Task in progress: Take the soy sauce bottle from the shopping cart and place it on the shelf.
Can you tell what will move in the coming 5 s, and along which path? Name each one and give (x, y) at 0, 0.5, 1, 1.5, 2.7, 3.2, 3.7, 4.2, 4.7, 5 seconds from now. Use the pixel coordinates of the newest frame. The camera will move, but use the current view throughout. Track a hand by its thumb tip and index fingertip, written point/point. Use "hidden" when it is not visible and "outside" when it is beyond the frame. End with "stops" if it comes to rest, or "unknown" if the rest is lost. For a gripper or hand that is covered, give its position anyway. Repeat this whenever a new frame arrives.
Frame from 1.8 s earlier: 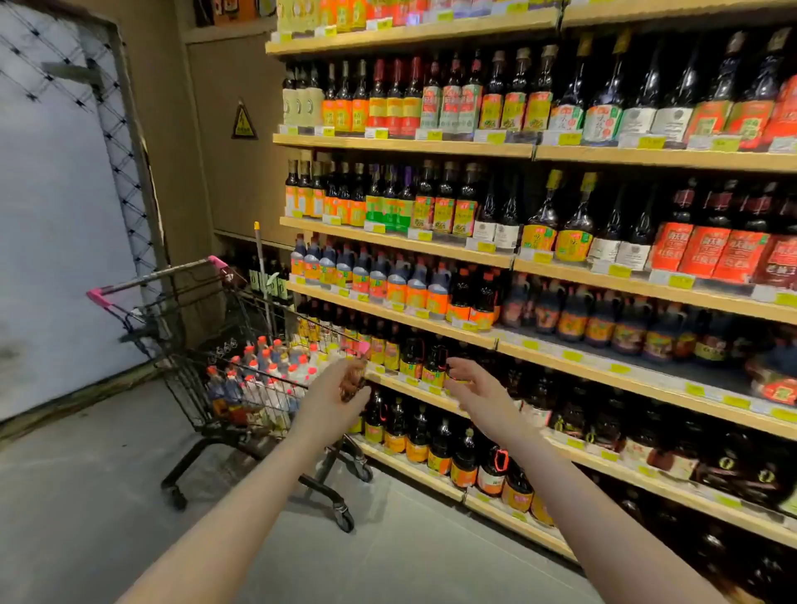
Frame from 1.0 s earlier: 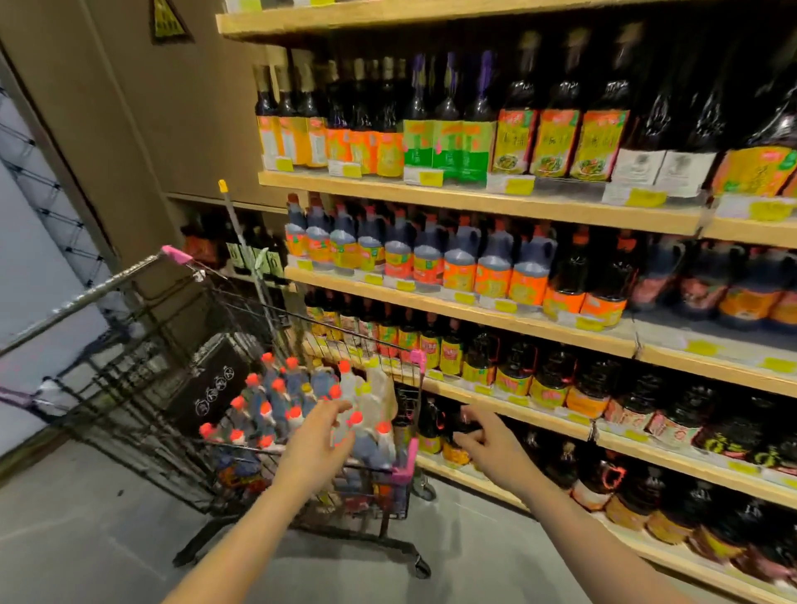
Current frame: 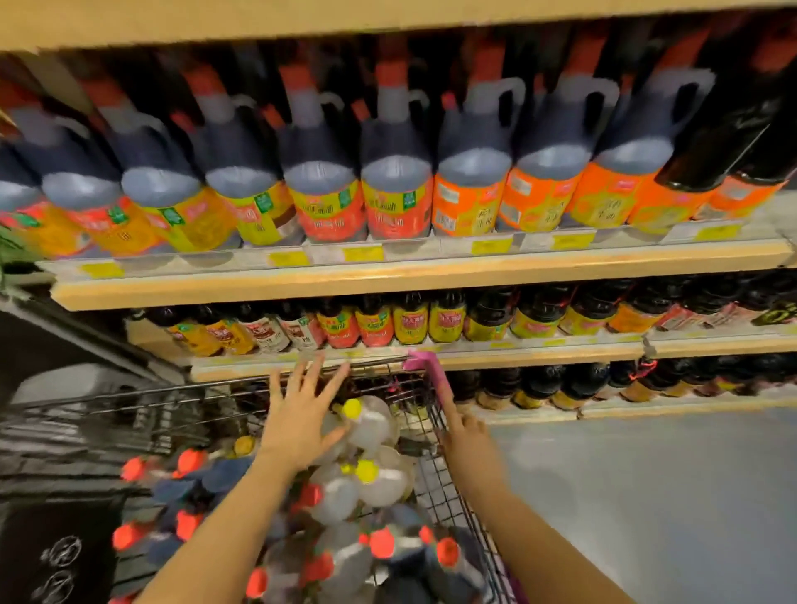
black wire shopping cart with pink corners: (249, 498) (267, 511) (345, 531) (449, 527) (572, 480) (518, 523) stops
soy sauce jug with pink label: hidden hidden hidden hidden hidden (497, 445) (497, 445) (487, 447) (507, 440) (618, 487)
left hand: (353, 423)/(343, 358) (383, 427)/(363, 376) (486, 447)/(473, 375) (608, 462)/(590, 383) (725, 406)/(695, 326) (629, 447)/(577, 397) (471, 490)/(411, 457) (431, 478)/(394, 447) (468, 473)/(395, 460) (698, 535)/(556, 476)
right hand: (446, 429)/(452, 378) (495, 450)/(483, 386) (597, 474)/(591, 409) (688, 458)/(715, 409) outside (763, 421)/(748, 369) (590, 447)/(555, 409) (489, 443)/(464, 422) (522, 433)/(508, 417) (648, 469)/(628, 439)

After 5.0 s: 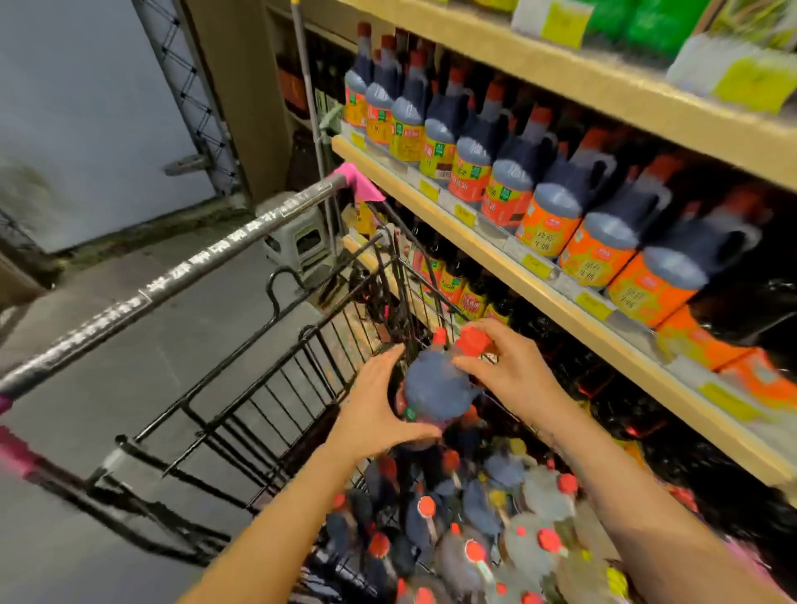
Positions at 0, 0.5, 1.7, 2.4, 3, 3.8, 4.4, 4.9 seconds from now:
soy sauce jug with pink label: (438, 380) (354, 421) (421, 462) outside outside outside outside outside
soy sauce jug with dark red label: (463, 431) (463, 431) (524, 471) outside outside outside outside outside
left hand: (446, 430)/(417, 344) (391, 447)/(340, 404) (460, 514)/(403, 437) outside outside outside outside outside
right hand: (450, 359)/(455, 334) (401, 395)/(398, 357) (539, 454)/(553, 437) outside outside outside outside outside

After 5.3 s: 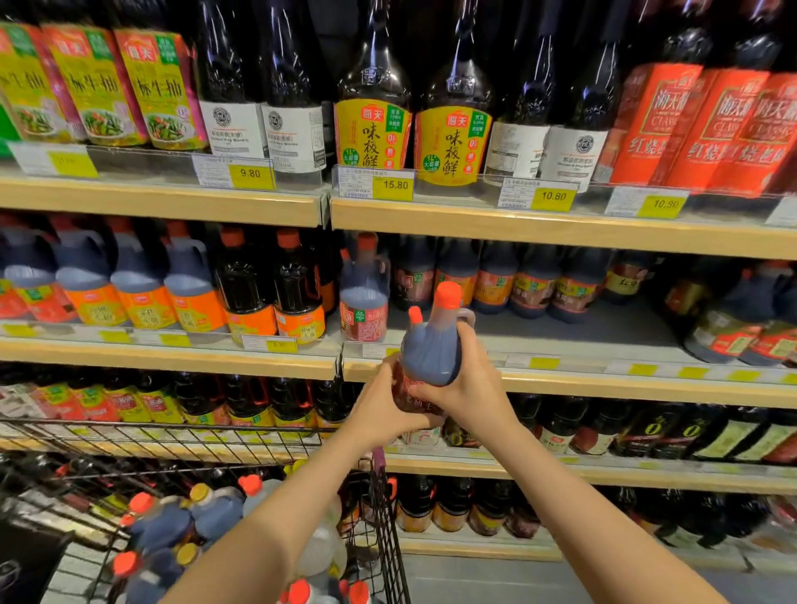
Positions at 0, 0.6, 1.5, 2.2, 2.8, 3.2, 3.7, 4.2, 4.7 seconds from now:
soy sauce jug with dark red label: (430, 355) (417, 289) stops
left hand: (446, 415)/(413, 358) (370, 367)/(342, 326) (203, 469)/(190, 431) outside outside outside outside unknown
right hand: (408, 385)/(443, 325) (397, 302)/(435, 274) (358, 369)/(365, 328) outside outside outside outside outside outside

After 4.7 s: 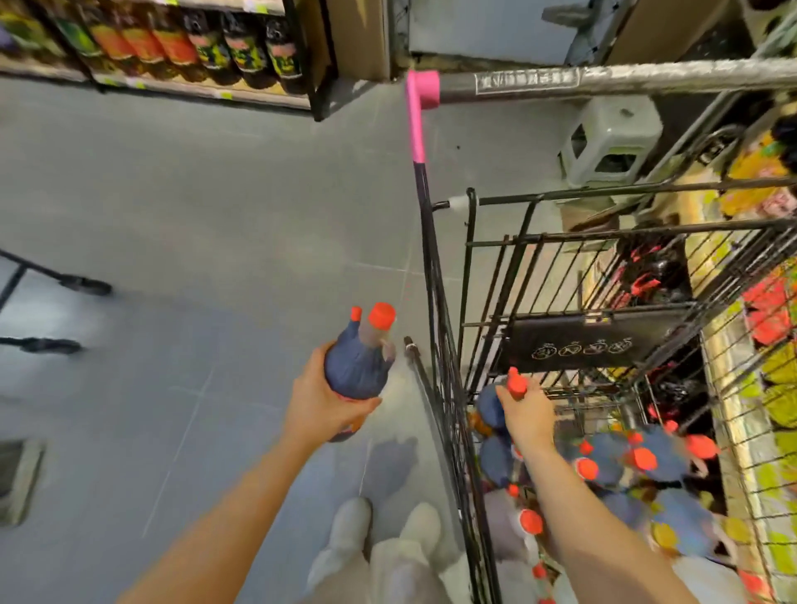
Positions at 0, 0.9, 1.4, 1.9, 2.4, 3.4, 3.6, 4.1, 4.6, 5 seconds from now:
soy sauce jug with orange label: (356, 371) (407, 390) outside hidden hidden hidden hidden hidden hidden hidden
soy sauce jug with orange label: (496, 408) (638, 502) outside hidden hidden hidden hidden hidden hidden hidden
left hand: (375, 400)/(345, 355) (424, 450)/(418, 352) outside unknown
right hand: (499, 389)/(511, 391) (725, 539)/(743, 546) outside unknown

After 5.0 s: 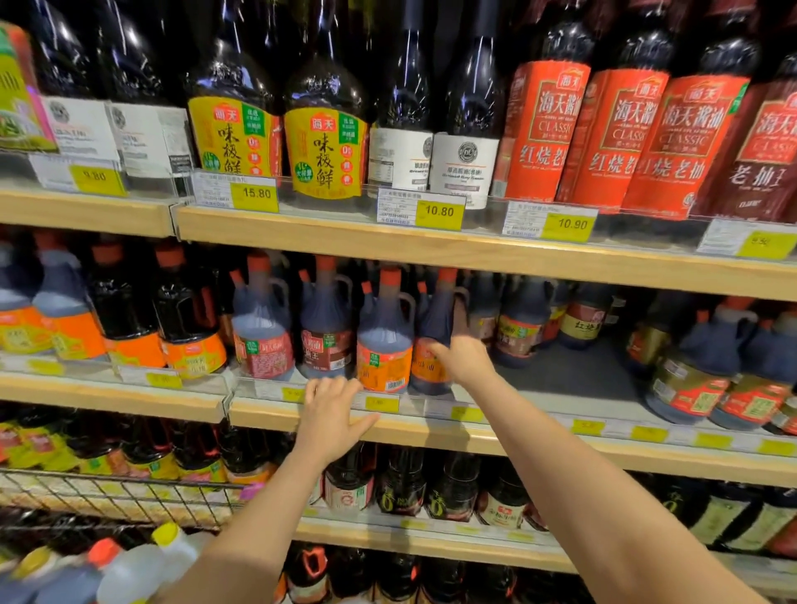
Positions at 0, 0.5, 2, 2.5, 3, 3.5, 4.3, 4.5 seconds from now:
left hand: (377, 411)/(358, 392) (369, 387)/(354, 367) outside outside outside outside outside outside
right hand: (426, 339)/(446, 337) (429, 340)/(460, 294) outside outside outside outside outside outside

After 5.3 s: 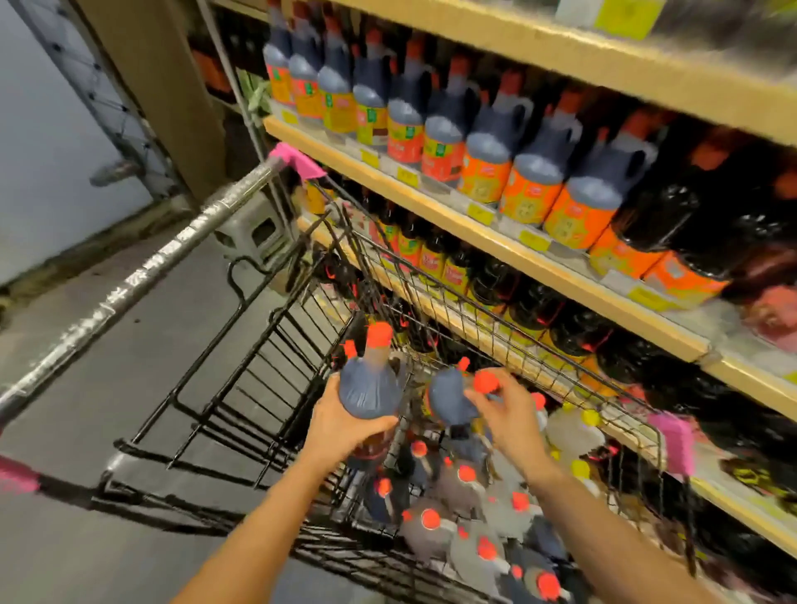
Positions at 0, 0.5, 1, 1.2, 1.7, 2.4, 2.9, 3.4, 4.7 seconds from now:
soy sauce jug with brown label: (369, 392) (548, 478) outside outside outside outside outside outside outside
soy sauce jug with brown and yellow label: (455, 394) (663, 542) outside outside outside outside outside outside outside
left hand: (398, 420)/(360, 374) (568, 538)/(550, 448) outside outside outside outside outside outside outside
right hand: (465, 390)/(470, 385) (749, 593)/outside outside outside outside outside outside outside outside

